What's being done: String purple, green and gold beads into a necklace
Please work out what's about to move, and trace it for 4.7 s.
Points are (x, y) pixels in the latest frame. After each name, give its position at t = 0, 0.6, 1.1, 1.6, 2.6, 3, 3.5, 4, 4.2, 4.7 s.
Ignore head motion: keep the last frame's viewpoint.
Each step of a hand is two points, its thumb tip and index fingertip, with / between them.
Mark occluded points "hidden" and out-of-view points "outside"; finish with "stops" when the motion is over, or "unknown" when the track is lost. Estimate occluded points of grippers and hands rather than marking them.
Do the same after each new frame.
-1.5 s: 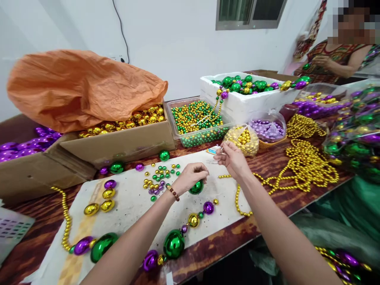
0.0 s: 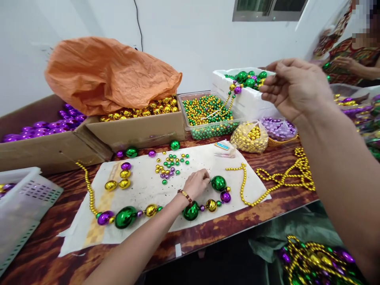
long beading needle: hidden (237, 10) outside (201, 50) (210, 122) (204, 134) (196, 147) (182, 172) (181, 176) (180, 179)
medium gold bead: (125, 174) (125, 174) (125, 174) (125, 174) (125, 174) (127, 172) (128, 170) (162, 163) (164, 162) (165, 153)
large green bead: (218, 184) (216, 191) (225, 191) stops
left hand: (209, 180)/(210, 181) (208, 186)/(209, 188) (209, 188)/(210, 190) (156, 174)/(158, 176) (131, 165)/(123, 167) (133, 166)/(128, 161) (134, 170)/(132, 164) (159, 161)/(163, 156) (162, 160)/(165, 154) (163, 152)/(165, 150)
right hand: (273, 69)/(270, 66) (230, 60)/(226, 59) (208, 30)/(202, 29) (202, 86)/(200, 80) (210, 144)/(207, 141) (206, 153)/(203, 152) (199, 165)/(196, 165) (192, 188)/(187, 189) (191, 190)/(186, 192) (190, 192)/(186, 196)

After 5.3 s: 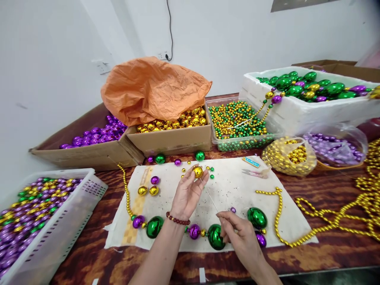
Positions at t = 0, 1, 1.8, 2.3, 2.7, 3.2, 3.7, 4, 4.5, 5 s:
long beading needle: (211, 199) (222, 176) (213, 195) (210, 194) (211, 195) (217, 187) (215, 187) (212, 189) stops
medium gold bead: (198, 172) (225, 193) (220, 206) (219, 206) (217, 206) (224, 201) (222, 202) (221, 204) stops
small green bead: hidden hidden (195, 174) (196, 175) (206, 188) (219, 190) (217, 191) (216, 194) stops
medium purple bead: (155, 180) (155, 180) (155, 180) (155, 180) (155, 180) (165, 175) (174, 171) (191, 173) (195, 168) (199, 169)
left hand: (196, 173)/(197, 167) (204, 187)/(207, 189) (193, 174)/(197, 170) (195, 174)/(200, 172) (201, 182)/(206, 181) (164, 177)/(154, 178) (178, 174)/(178, 163) (190, 169)/(194, 165) (192, 164)/(196, 162) (196, 166)/(199, 162)
right hand: (222, 219)/(216, 219) (230, 204)/(225, 204) (229, 217)/(223, 214) (227, 218)/(223, 216) (223, 213)/(221, 216) (229, 211)/(227, 213) (228, 212)/(226, 215) (229, 213)/(226, 218) stops

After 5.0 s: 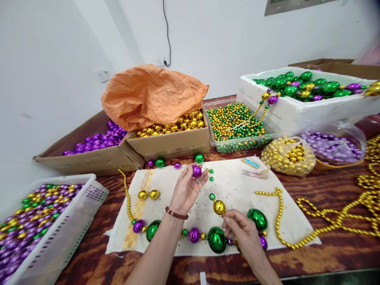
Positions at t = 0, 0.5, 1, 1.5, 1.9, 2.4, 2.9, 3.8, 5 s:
long beading needle: (209, 192) (211, 190) (220, 185) (219, 188) (217, 188) (216, 189) (215, 189) (209, 196) (213, 189)
medium gold bead: (219, 207) (217, 201) (226, 198) (227, 200) (224, 201) (225, 202) (224, 202) (220, 208) (217, 201)
small green bead: (212, 196) (212, 191) (222, 189) (222, 192) (218, 192) (219, 192) (218, 192) (212, 199) (213, 191)
medium purple bead: (197, 171) (207, 182) (218, 181) (217, 183) (214, 184) (213, 184) (212, 184) (204, 192) (212, 181)
small gold bead: hidden hidden hidden hidden hidden hidden hidden (190, 179) (208, 170)
left hand: (193, 168)/(196, 165) (204, 179)/(207, 174) (190, 183)/(193, 180) (189, 200)/(191, 194) (188, 201)/(190, 198) (186, 195)/(186, 192) (188, 186)/(188, 187) (188, 178)/(191, 174) (207, 169)/(212, 167)
right hand: (226, 216)/(225, 222) (223, 209)/(222, 212) (230, 206)/(229, 209) (231, 208)/(230, 211) (230, 208)/(229, 212) (231, 209)/(230, 212) (230, 209)/(229, 213) (229, 214)/(227, 222) (223, 205)/(222, 209)

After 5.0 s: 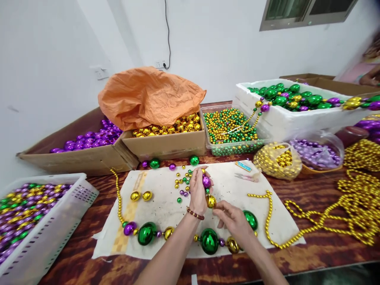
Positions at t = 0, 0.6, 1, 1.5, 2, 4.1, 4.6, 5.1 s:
long beading needle: (207, 189) (222, 169) (231, 161) (228, 155) (284, 82) (196, 181) (195, 193) (192, 198)
medium gold bead: (211, 201) (212, 205) (210, 207) (216, 205) (222, 203) (240, 205) stops
small green bead: (207, 192) hidden hidden hidden hidden hidden (232, 207) (232, 207)
medium purple bead: (207, 182) (212, 189) (216, 194) (212, 196) (219, 195) hidden (225, 207) (225, 207)
small gold bead: (204, 171) hidden hidden hidden hidden hidden hidden (212, 210)
large green bead: (154, 164) (154, 164) (154, 164) (154, 164) (154, 164) hidden (171, 177) (172, 171)
left hand: (203, 170)/(208, 168) (219, 179)/(222, 173) (221, 182)/(224, 185) (220, 186)/(222, 186) (217, 191)/(219, 190) unknown
right hand: (217, 205)/(216, 209) (227, 158)/(226, 161) (225, 168)/(225, 170) (226, 168)/(224, 173) (280, 112)/(271, 123) (200, 202)/(196, 202) (203, 211)/(198, 208) (205, 219)/(201, 221)

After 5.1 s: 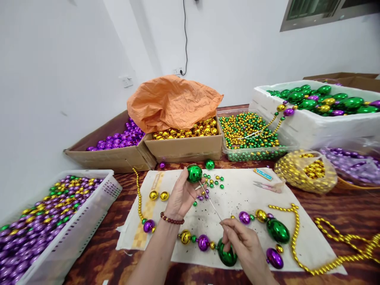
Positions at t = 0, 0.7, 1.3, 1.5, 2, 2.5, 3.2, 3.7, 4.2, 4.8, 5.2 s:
long beading needle: (211, 203) (215, 204) (218, 180) (222, 183) (221, 188) (223, 189) (206, 196) (207, 196) (217, 190) (244, 170) (244, 165)
large green bead: (194, 173) (207, 187) (226, 195) (231, 197) (232, 199) (233, 200) (217, 208) (215, 207) (225, 203) (245, 210) (244, 215)
left hand: (187, 170)/(194, 169) (203, 187)/(205, 173) (197, 185)/(200, 177) (192, 196)/(195, 196) (198, 198)/(198, 194) (209, 196)/(210, 195) (193, 181)/(196, 177) (199, 184)/(201, 179) (219, 182)/(222, 187) (233, 190)/(234, 199) (232, 193)/(233, 198)
right hand: (226, 226)/(220, 227) (222, 215)/(216, 217) (229, 207)/(227, 211) (232, 211)/(230, 215) (233, 214)/(231, 219) (234, 216)/(232, 220) (227, 222)/(226, 228) (225, 220)/(224, 226) (228, 203)/(225, 205) (237, 177)/(235, 180) (239, 176)/(236, 178)

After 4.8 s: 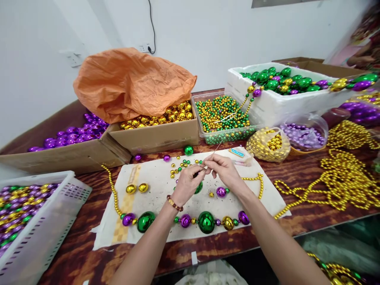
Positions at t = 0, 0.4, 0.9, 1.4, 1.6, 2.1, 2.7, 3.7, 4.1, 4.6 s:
long beading needle: (215, 151) (215, 146) (235, 90) (246, 49) (225, 66) (181, 125) (182, 143) (174, 162) (178, 191) (179, 193)
large green bead: (198, 187) (201, 192) (207, 202) (209, 199) (205, 198) (198, 198) stops
medium gold bead: (143, 188) (143, 188) (143, 188) (143, 188) (143, 188) (148, 186) (154, 183) (168, 183) (160, 171) (159, 170)
left hand: (206, 171)/(208, 179) (206, 174)/(208, 178) (205, 176)/(208, 175) (205, 185)/(208, 186) (204, 187)/(207, 188) (159, 188)/(159, 180) (157, 185)/(158, 180) (169, 182)/(171, 176) (158, 171)/(163, 165) (157, 171)/(161, 164)
right hand: (208, 158)/(207, 161) (210, 157)/(208, 159) (233, 120)/(226, 129) (242, 92)/(232, 104) (227, 109)/(218, 111) (189, 148)/(180, 150) (188, 169)/(184, 170) (184, 188)/(178, 188) (190, 207)/(186, 210) (190, 208)/(186, 211)

